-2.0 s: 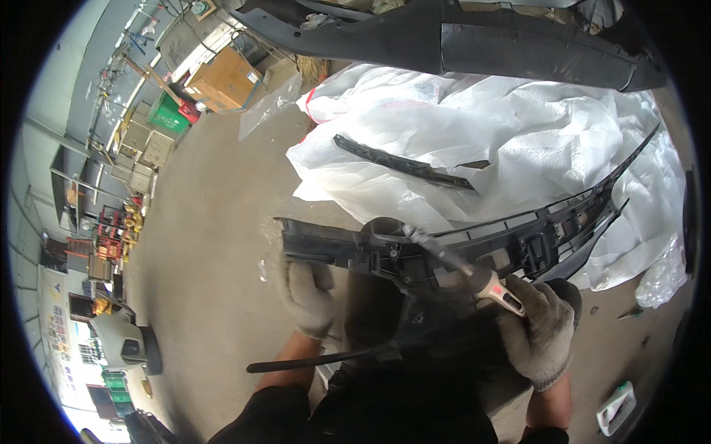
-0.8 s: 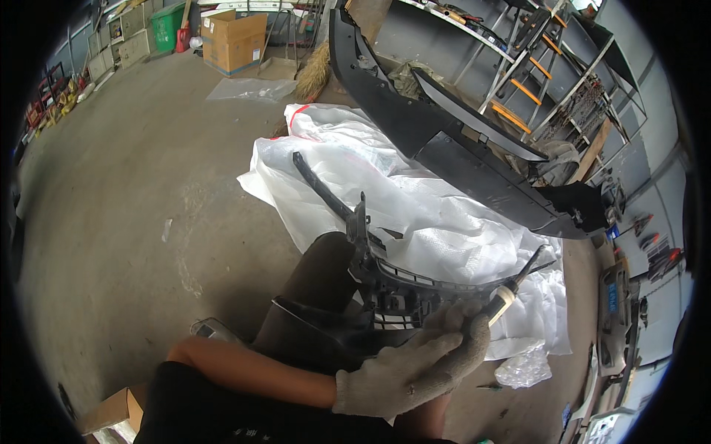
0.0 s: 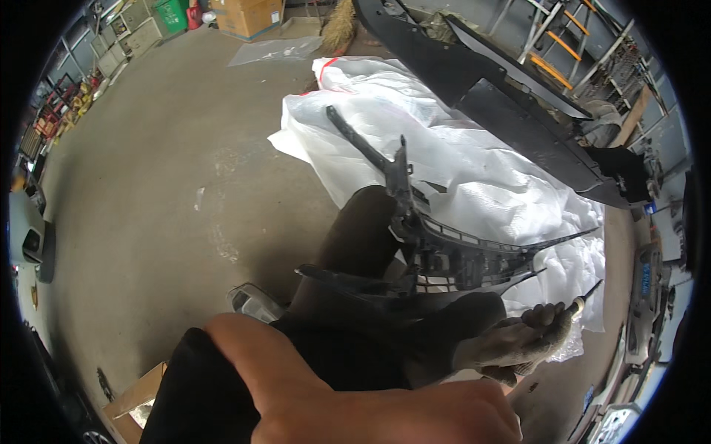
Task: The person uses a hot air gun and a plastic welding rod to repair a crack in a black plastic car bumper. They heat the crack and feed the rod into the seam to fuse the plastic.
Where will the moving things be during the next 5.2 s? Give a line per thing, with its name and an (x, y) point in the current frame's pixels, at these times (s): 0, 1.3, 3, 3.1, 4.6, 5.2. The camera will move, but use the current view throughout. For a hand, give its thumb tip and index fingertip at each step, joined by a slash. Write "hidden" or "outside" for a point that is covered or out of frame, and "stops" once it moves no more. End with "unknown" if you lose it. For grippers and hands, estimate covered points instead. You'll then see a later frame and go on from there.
plastic welding iron with cream handle: (575, 306) (583, 311) (511, 331) (508, 329) (483, 333) (491, 335)
left hand: outside (436, 374)/(450, 346) (446, 340)/(459, 328) (446, 338)/(457, 327) (464, 323)/(465, 324) (487, 283)/(494, 281)
right hand: (563, 329)/(573, 308) (565, 331)/(576, 308) (480, 326)/(490, 318) (475, 327)/(484, 319) (441, 339)/(451, 333) (435, 341)/(446, 332)

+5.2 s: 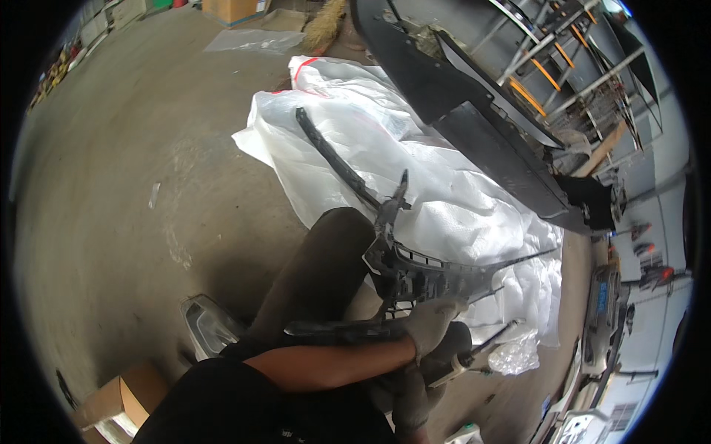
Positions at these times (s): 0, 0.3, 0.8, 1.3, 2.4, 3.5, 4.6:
plastic welding iron with cream handle: (461, 362) (441, 359) (506, 365) (404, 410) (420, 339) (503, 393) (547, 326)
thin black plastic welding rod: hidden hidden hidden (368, 372) hidden (463, 428) (456, 369)
left hand: (455, 310)/(462, 306) (455, 337)/(458, 311) (429, 329)/(430, 311) (383, 348)/(391, 345) (377, 349)/(376, 342) (404, 384)/(424, 377) (468, 368)/(464, 364)
right hand: (404, 369)/(414, 359) (391, 377)/(397, 372) (484, 367)/(483, 364) (392, 409)/(390, 411) (409, 340)/(407, 345) (488, 413)/(494, 414) (510, 340)/(513, 333)

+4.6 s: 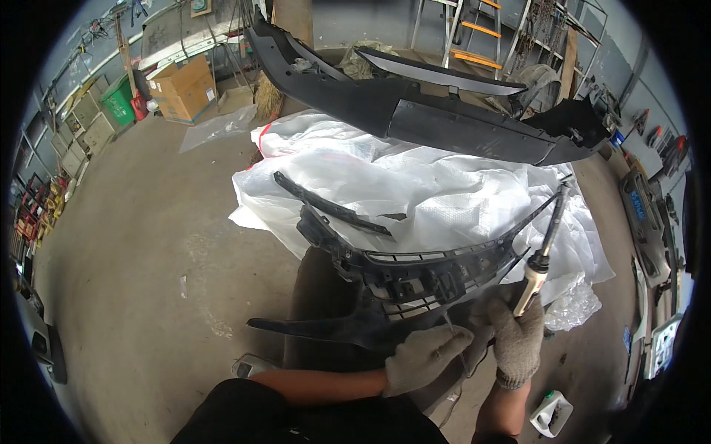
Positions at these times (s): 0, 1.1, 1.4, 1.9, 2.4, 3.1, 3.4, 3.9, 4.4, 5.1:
plastic welding iron with cream handle: (535, 273) (476, 231) (483, 230) (458, 245) (426, 270) (414, 272) (411, 273) (420, 271) (414, 265) (406, 265)
thin black plastic welding rod: (457, 346) (39, 158) (58, 157) (200, 256) (228, 275) (230, 284) (232, 284) (244, 278) (253, 275) (256, 277)
left hand: (466, 342)/(467, 340) (50, 162)/(61, 142) (58, 171)/(73, 161) (173, 250)/(205, 255) (270, 277)/(258, 256) (279, 276)/(270, 259) (282, 275)/(273, 260) (277, 271)/(273, 259) (282, 264)/(282, 256) (289, 266)/(290, 254)
right hand: (498, 302)/(500, 293) (469, 282)/(472, 245) (462, 280)/(481, 248) (495, 274)/(476, 250) (454, 291)/(453, 265) (458, 280)/(437, 265) (456, 276)/(433, 265) (470, 275)/(439, 269) (460, 270)/(431, 265) (447, 268)/(424, 261)

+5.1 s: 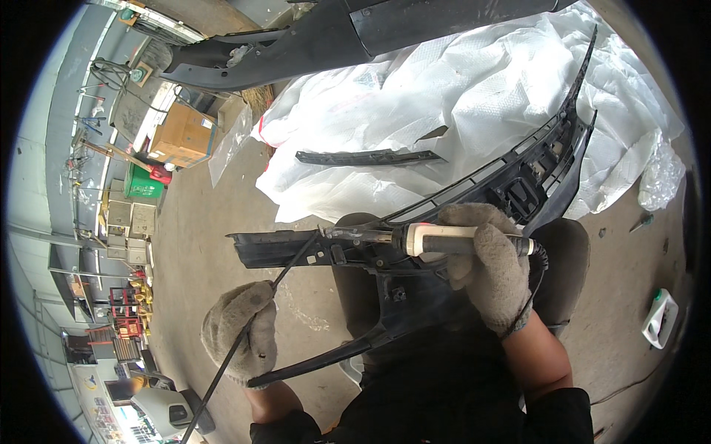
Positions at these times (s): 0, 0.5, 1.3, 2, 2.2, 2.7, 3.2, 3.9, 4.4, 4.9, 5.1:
plastic welding iron with cream handle: (420, 239) (415, 246) (427, 246) (409, 250) (409, 249) (410, 249) (409, 248) (409, 247) (408, 248) (414, 244) (405, 247)
thin black plastic welding rod: (246, 329) (230, 324) (198, 143) (200, 147) (200, 146) (198, 151) (203, 156) (220, 155) (221, 152) (232, 151) (229, 150)
left hand: (272, 303)/(263, 294) (261, 296)/(251, 287) (237, 183)/(253, 177) (238, 182)/(250, 178) (238, 183)/(251, 179) (239, 195)/(247, 197) (248, 210)/(254, 198) (233, 182)/(262, 157) (234, 186)/(265, 152) (241, 189)/(273, 157) (239, 190)/(273, 160)
right hand: (482, 224)/(449, 217) (479, 242)/(451, 223) (491, 252)/(465, 226) (469, 254)/(446, 230) (469, 249)/(446, 228) (473, 254)/(446, 230) (470, 246)/(447, 227) (470, 248)/(446, 228) (470, 249)/(446, 228) (477, 245)/(451, 224) (470, 250)/(445, 229)

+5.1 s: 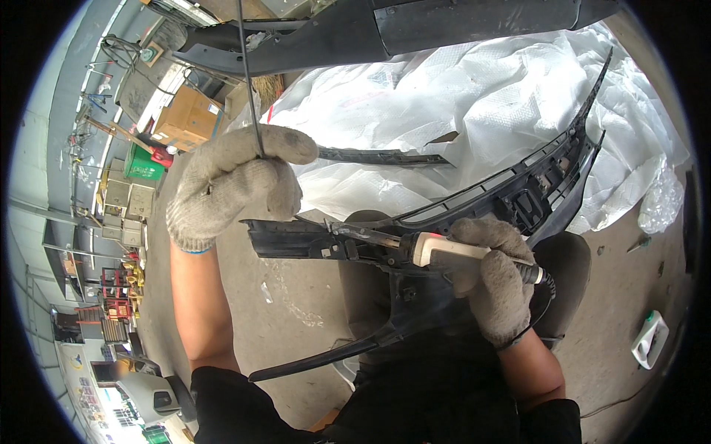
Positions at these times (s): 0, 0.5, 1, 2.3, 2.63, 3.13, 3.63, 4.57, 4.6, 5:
thin black plastic welding rod: (257, 131) (262, 133) (260, 134) (262, 136) (264, 135) (264, 136) (263, 135) (246, 135) (246, 134) (242, 129)
left hand: (266, 174)/(300, 148) (272, 175)/(301, 154) (272, 184)/(303, 161) (268, 183)/(299, 165) (268, 181)/(303, 163) (268, 185)/(299, 168) (268, 184)/(300, 166) (269, 172)/(295, 152) (267, 167)/(293, 147) (264, 158)/(288, 141)

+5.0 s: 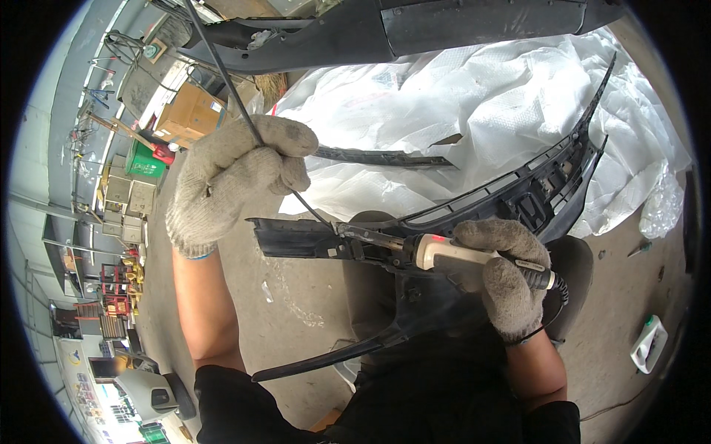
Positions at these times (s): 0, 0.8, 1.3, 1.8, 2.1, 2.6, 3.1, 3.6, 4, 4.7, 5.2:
plastic welding iron with cream handle: (430, 252) (430, 253) (434, 250) (433, 251) (433, 252) (431, 253) (431, 255) (440, 247) (433, 252) (444, 249) (437, 252)
thin black plastic welding rod: (251, 127) (252, 127) (251, 133) (252, 129) (253, 129) (275, 129) (268, 125) (192, 120) (217, 181) (282, 197) (281, 207)
left hand: (274, 156)/(297, 140) (274, 157)/(297, 139) (272, 169)/(294, 157) (273, 167)/(295, 153) (272, 179)/(296, 143) (293, 171)/(310, 146) (285, 166)/(304, 143) (187, 128)/(203, 98) (245, 182)/(252, 169) (329, 193)/(337, 178) (346, 199)/(349, 182)
right hand: (487, 263)/(465, 234) (492, 267)/(467, 237) (494, 260)/(469, 235) (499, 260)/(471, 234) (496, 259)/(468, 234) (493, 264)/(467, 237) (492, 270)/(468, 239) (506, 253)/(481, 228) (497, 261)/(472, 232) (507, 257)/(480, 232) (496, 261)/(472, 236)

